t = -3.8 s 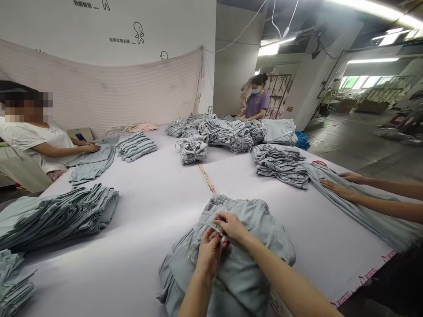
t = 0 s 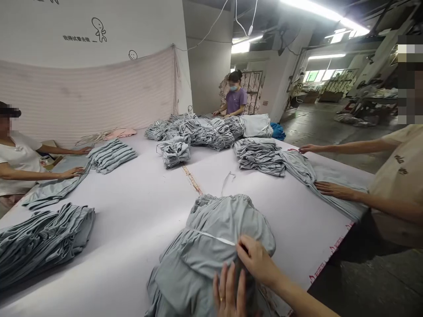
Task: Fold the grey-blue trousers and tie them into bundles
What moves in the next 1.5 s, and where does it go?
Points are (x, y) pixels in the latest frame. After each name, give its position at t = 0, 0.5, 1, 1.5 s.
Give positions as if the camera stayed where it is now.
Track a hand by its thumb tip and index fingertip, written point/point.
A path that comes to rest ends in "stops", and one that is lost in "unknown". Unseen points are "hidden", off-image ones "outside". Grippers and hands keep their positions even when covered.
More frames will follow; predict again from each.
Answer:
stack of folded grey-blue trousers: (211, 257) (207, 251) (200, 238) (199, 240)
pale fabric tie strip: (218, 239) (208, 227) (223, 234) (187, 240)
right hand: (240, 248)/(242, 257) (215, 234)/(219, 239) (235, 251)/(233, 261) (190, 220)/(187, 227)

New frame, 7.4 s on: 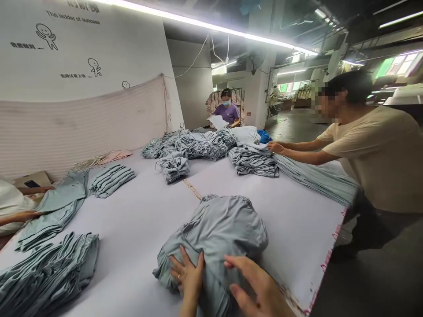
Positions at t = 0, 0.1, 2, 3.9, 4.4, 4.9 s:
stack of folded grey-blue trousers: (213, 247) (215, 242) (217, 226) stops
pair of grey-blue trousers: hidden hidden outside outside outside (225, 299)
left hand: (196, 253)/(178, 250) (201, 249)/(183, 246) outside outside unknown
right hand: (240, 293)/(224, 263) (225, 275)/(217, 250) (221, 255)/(219, 255) outside outside (259, 279)/(253, 271)

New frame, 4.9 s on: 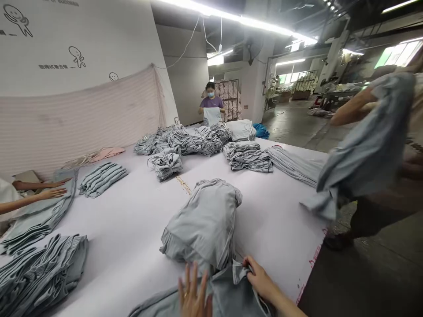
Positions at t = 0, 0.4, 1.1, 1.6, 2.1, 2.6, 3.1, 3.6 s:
stack of folded grey-blue trousers: (204, 224) (203, 213) (190, 199) (191, 201) (191, 201) (191, 204) (187, 215) (183, 221)
pair of grey-blue trousers: (215, 298) (220, 283) (231, 266) (227, 290) outside stops
left hand: (209, 278)/(213, 257) (225, 240)/(220, 222) (201, 230)/(199, 216) unknown
right hand: (249, 276)/(243, 269) (250, 263)/(240, 259) (276, 227)/(273, 221) unknown

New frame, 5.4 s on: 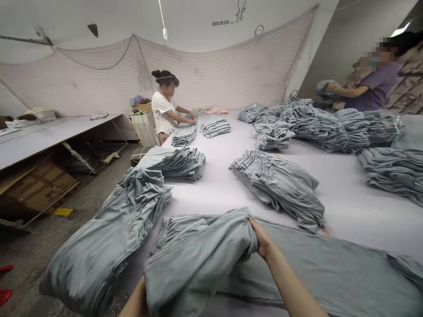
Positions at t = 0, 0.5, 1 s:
pair of grey-blue trousers: (198, 262) (202, 255) (203, 251)
right hand: (249, 217)/(239, 220) (238, 242)/(237, 238) (248, 254)/(245, 244)

